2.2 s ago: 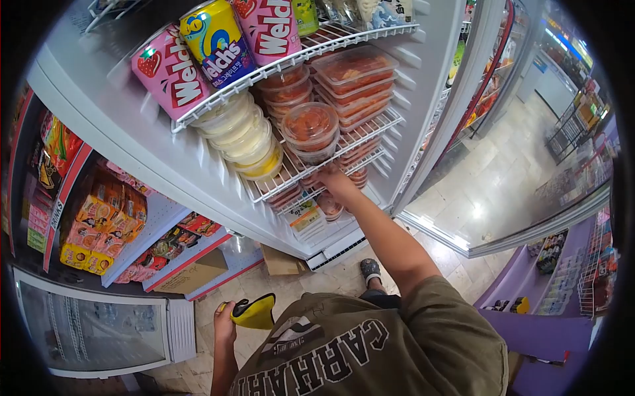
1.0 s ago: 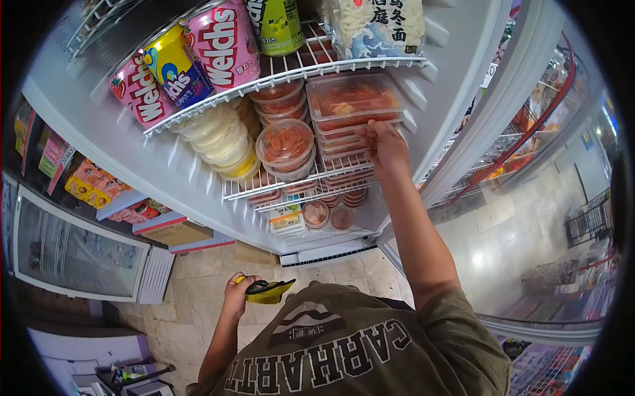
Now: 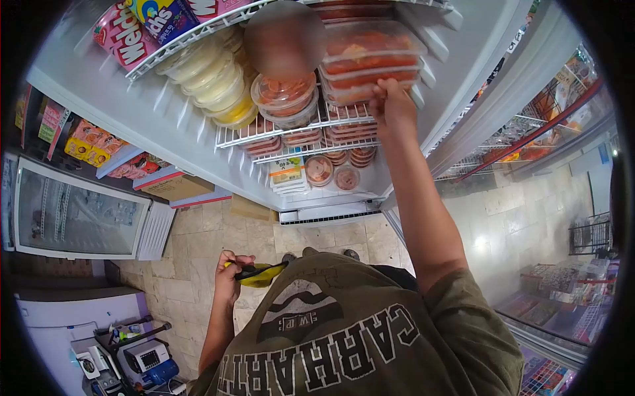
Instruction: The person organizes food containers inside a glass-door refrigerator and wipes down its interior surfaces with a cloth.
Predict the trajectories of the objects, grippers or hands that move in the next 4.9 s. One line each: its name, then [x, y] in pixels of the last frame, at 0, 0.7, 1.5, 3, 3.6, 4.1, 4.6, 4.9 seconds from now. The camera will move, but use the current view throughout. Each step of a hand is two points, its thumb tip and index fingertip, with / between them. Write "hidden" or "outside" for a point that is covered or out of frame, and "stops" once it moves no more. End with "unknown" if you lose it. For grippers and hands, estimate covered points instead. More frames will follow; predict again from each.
yellow cloth with black trim: [259, 275] [263, 272] [265, 268] [266, 274] [251, 289] [213, 296] [183, 296] [181, 289]
stack of rectangular kimchi containers: [369, 57] [359, 139] [235, 214] [257, 214] [221, 255] [186, 263] [163, 264] [160, 258]
rectangular kimchi container: [351, 81] [351, 81] [351, 81] [243, 202] [205, 249] [175, 257] [159, 260] [158, 253]
rectangular container of red kimchi: hidden hidden hidden hidden hidden [298, 141] [288, 143] [284, 144]
left hand: [240, 266]/[236, 259] [254, 246]/[263, 238] [208, 253]/[228, 231] [233, 235]/[249, 221] [202, 287]/[216, 274] [183, 299]/[190, 290] [170, 308]/[171, 299] [168, 299]/[168, 291]
right hand: [379, 81]/[377, 85] [384, 167]/[373, 165] [268, 225]/[259, 223] [274, 208]/[282, 233] [347, 130]/[341, 142] [268, 140]/[268, 143] [312, 127]/[307, 126] [308, 130]/[304, 131]

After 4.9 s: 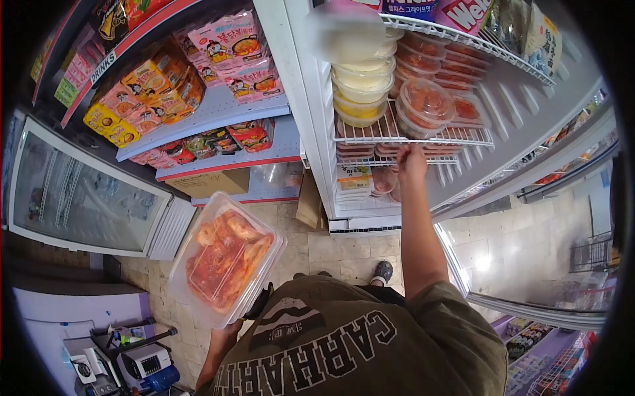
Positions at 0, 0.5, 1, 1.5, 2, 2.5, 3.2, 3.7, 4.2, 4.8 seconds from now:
yellow cloth with black trim: [260, 303] [271, 294] [307, 281] [342, 286] [365, 277] [370, 272] [411, 234] [459, 184] [393, 249] [292, 285]
stack of rectangular kimchi containers: [231, 264] [247, 254] [294, 229] [322, 238] [348, 226] [363, 214] [443, 173] [490, 110] [473, 86] [476, 81]
rectangular kimchi container: [226, 258] [245, 250] [293, 223] [320, 233] [347, 219] [359, 204] [461, 154] [510, 89] [490, 73] hidden
rectangular container of red kimchi: [391, 151] [423, 167] [494, 155] [469, 108] stops
left hand: [241, 316]/[240, 306] [246, 303]/[247, 291] [272, 290]/[271, 288] [317, 298]/[314, 290] [341, 293]/[338, 273] [347, 267]/[343, 249] [400, 171]/[408, 177] [488, 130]/[474, 125] [388, 202]/[387, 186] [277, 250]/[280, 232]
right hand: [413, 142]/[410, 142] [441, 189]/[440, 192] [522, 185]/[516, 176] [498, 156]/[492, 152] [489, 131]/[483, 129] [474, 123]/[467, 122] [472, 197]/[460, 186] [506, 129]/[497, 124] [499, 104]/[482, 115] [474, 98]/[467, 100]

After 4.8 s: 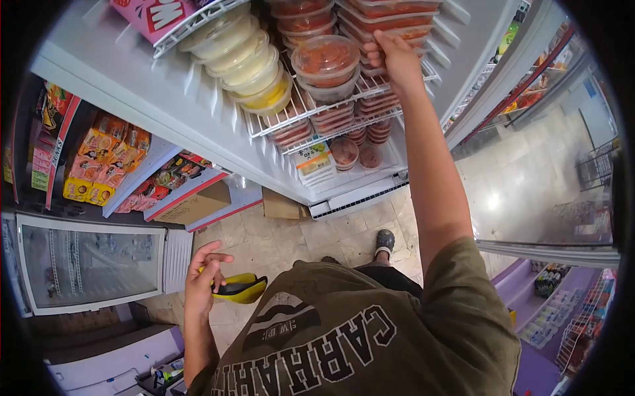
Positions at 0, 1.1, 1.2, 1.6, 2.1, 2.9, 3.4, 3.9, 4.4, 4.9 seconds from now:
yellow cloth with black trim: [240, 289] [230, 309] [233, 305] [238, 294] [256, 284] [287, 275] [287, 261] [271, 273] [300, 230] [293, 253]
round clear tubs of kimchi: [325, 60] [325, 60] [325, 60] [325, 60] [325, 60] [315, 60] [299, 208] [281, 225] [320, 164] [326, 60]
left hand: [215, 261]/[218, 243] [204, 289]/[204, 278] [208, 287]/[209, 276] [216, 275]/[217, 263] [238, 265]/[237, 249] [282, 254]/[281, 236] [264, 233]/[280, 220] [261, 246]/[269, 242] [279, 207]/[289, 190] [282, 228]/[289, 211]
right hand: [379, 33]/[373, 38] [329, 112]/[330, 112] [342, 123]/[346, 123] [391, 80]/[379, 77] [350, 135]/[359, 110] [317, 94]/[341, 51] [313, 238]/[312, 184] [291, 256]/[289, 208] [309, 206]/[351, 155] [318, 95]/[352, 55]

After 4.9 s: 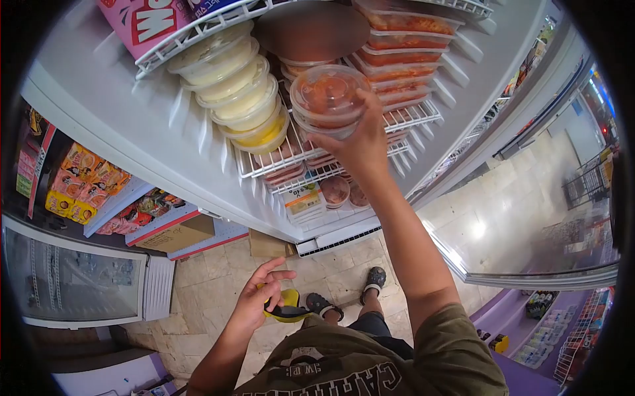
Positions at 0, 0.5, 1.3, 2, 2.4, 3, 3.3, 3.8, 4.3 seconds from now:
yellow cloth with black trim: [287, 307] [303, 298] [336, 302] [304, 300] [271, 314] [290, 303] [320, 289] [344, 307] [342, 304]
round clear tub of pinkish food: [333, 189] [333, 189] [336, 189] [392, 128] [298, 34] [307, 25] [335, 14] stops
left hand: [275, 282]/[282, 261] [289, 277]/[294, 260] [322, 291]/[322, 284] [291, 279]/[296, 261] [259, 297]/[266, 281] [277, 284]/[283, 270] [307, 271]/[311, 258] [329, 294]/[326, 288] [334, 300]/[332, 295]
right hand: [320, 137]/[362, 94] [320, 139]/[355, 93] [339, 196]/[341, 204] [428, 140]/[432, 152] [346, 15]/[335, 20] [336, 28]/[328, 36] [390, 189]/[387, 195] [370, 186]/[370, 187] [370, 172]/[371, 171]

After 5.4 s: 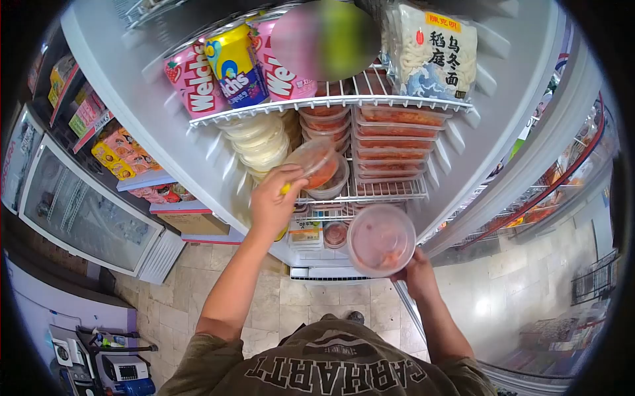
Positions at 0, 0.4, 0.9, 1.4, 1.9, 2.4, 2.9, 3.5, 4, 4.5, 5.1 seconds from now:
yellow cloth with black trim: [283, 226] [221, 228] [244, 215] [260, 205] [280, 201] [271, 219] [260, 263] [282, 219] [276, 230] [278, 276] [253, 277]
round clear tubs of kimchi: [312, 164] [255, 166] [301, 124] [318, 126] [315, 126] [314, 126] [313, 125] [313, 125] [313, 125] [313, 125] hidden
round clear tub of dark food: [328, 181] [320, 185] [312, 188] [318, 189] [318, 189] [320, 187] [326, 190] [326, 190] [326, 190] [326, 190] hidden
round kimchi tubs with frosted lids: [381, 240] [334, 151] [318, 163] stops
left hand: [304, 181]/[300, 174] [245, 213]/[239, 201] [293, 144]/[293, 134] [278, 190]/[276, 159] [294, 196]/[298, 164] [302, 210]/[294, 175] [270, 268]/[276, 253] [275, 206]/[273, 187] [279, 205]/[274, 187] [272, 254]/[266, 234] [246, 250]/[226, 235]
right hand: [400, 253]/[394, 247] [354, 177]/[351, 172] [329, 184]/[346, 176] [317, 195]/[356, 170] [325, 200]/[359, 173] [309, 206]/[348, 183] [343, 281]/[354, 272] [314, 294]/[324, 278] [353, 316]/[362, 302] [335, 225]/[334, 211] [365, 279]/[366, 281]

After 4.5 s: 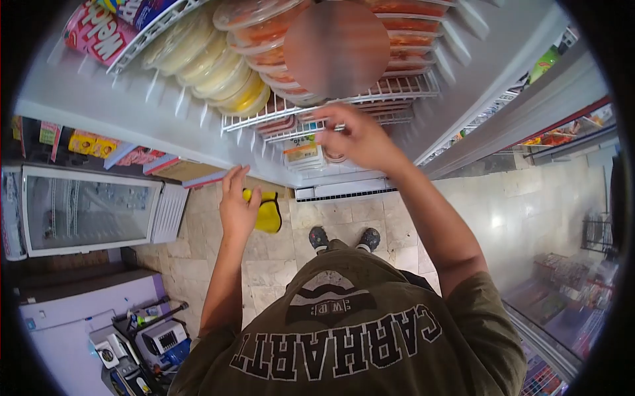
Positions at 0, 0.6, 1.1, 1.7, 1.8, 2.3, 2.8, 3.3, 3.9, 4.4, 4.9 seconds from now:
yellow cloth with black trim: [266, 212] [242, 217] [236, 182] [249, 180] [254, 183] [255, 186] [256, 184] [258, 184] [251, 181] [252, 181] [256, 183]
small round tub of pink food: [363, 154] [363, 154] [363, 154] [358, 157] [357, 158] [357, 165] [368, 137] [363, 140] [345, 153] stops
stack of small round tubs of pink food: [337, 148] [337, 148] [337, 148] [337, 148] [337, 148] [337, 148] [337, 148] [337, 148] [341, 155] [381, 135] [381, 122]
left hand: [254, 187]/[242, 165] [228, 188]/[203, 176] [240, 154]/[219, 149] [233, 148]/[219, 146] [243, 156]/[223, 154] [244, 163]/[231, 158] [246, 160]/[229, 155] [249, 164]/[232, 160] [235, 150]/[219, 149] [233, 150]/[220, 146] [238, 161]/[227, 156]
right hand: [321, 139]/[318, 121] [374, 198]/[375, 200] [352, 210]/[363, 195] [354, 170]/[374, 154] [352, 171]/[372, 155] [359, 170]/[376, 162] [372, 140]/[388, 133] [370, 149]/[388, 143] [346, 167]/[352, 158] [385, 147]/[390, 142] [381, 133]/[383, 129]

